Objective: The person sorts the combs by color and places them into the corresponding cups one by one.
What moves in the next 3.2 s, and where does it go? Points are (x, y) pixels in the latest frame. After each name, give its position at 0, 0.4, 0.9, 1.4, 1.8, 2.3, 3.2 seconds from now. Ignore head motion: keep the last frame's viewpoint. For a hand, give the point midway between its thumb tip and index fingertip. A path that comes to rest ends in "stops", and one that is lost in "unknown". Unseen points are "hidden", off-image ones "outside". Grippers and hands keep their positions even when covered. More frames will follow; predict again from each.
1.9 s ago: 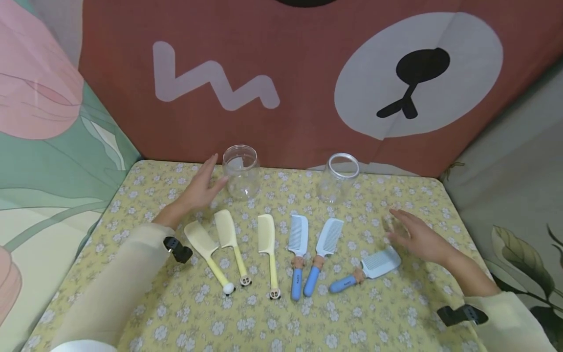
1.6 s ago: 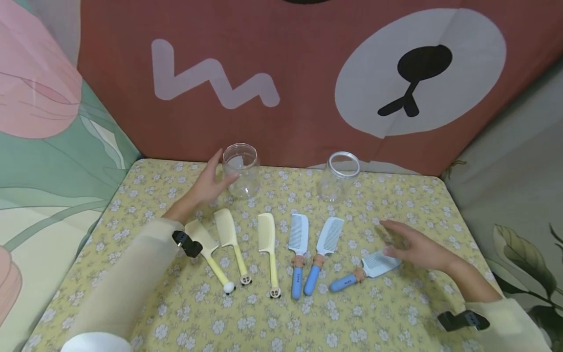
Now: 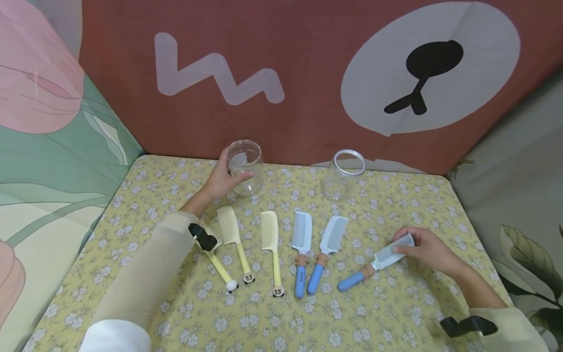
blue comb with bear handle: (376, 265) (379, 248) (373, 241) (372, 233) (371, 215) (362, 187) (319, 143)
right hand: (395, 244) (397, 213) (390, 200) (390, 194) (391, 173) (378, 144) (326, 97)

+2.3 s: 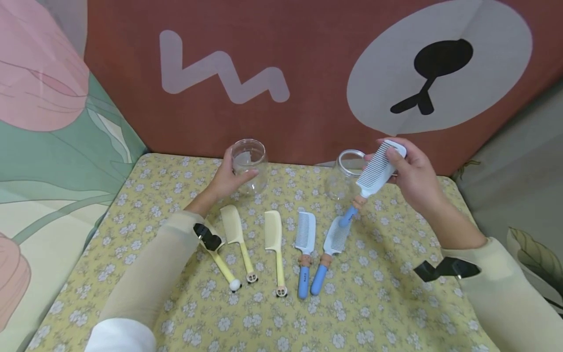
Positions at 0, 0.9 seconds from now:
blue comb with bear handle: (368, 188) (324, 143)
right hand: (384, 144) (332, 96)

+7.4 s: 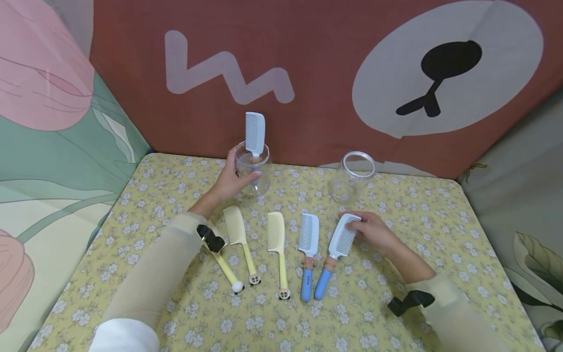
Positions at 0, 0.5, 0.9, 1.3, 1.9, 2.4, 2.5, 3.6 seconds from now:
blue comb with bear handle: (333, 255) (337, 257) (336, 256) (342, 248) (352, 214) (346, 171) (343, 168) (280, 115)
right hand: (346, 220) (345, 218) (345, 214) (353, 206) (365, 171) (364, 127) (361, 123) (291, 65)

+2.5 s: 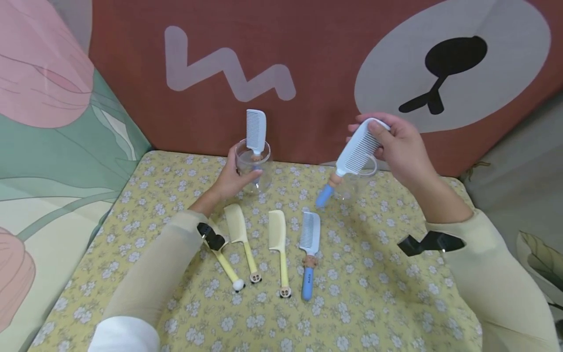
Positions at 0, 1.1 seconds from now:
blue comb with bear handle: (346, 166) (281, 113)
right hand: (364, 121) (292, 62)

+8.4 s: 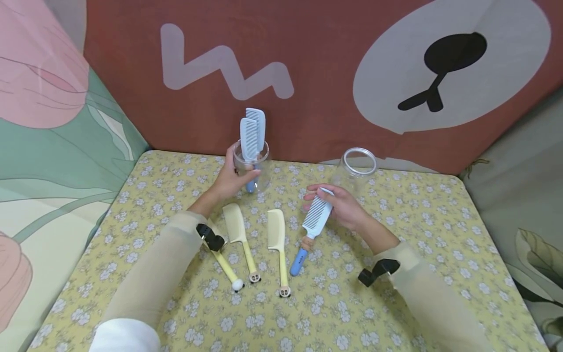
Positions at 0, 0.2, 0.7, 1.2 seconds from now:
blue comb with bear handle: (312, 233) (313, 231) (322, 207) (324, 179)
right hand: (314, 190) (314, 189) (325, 163) (331, 132)

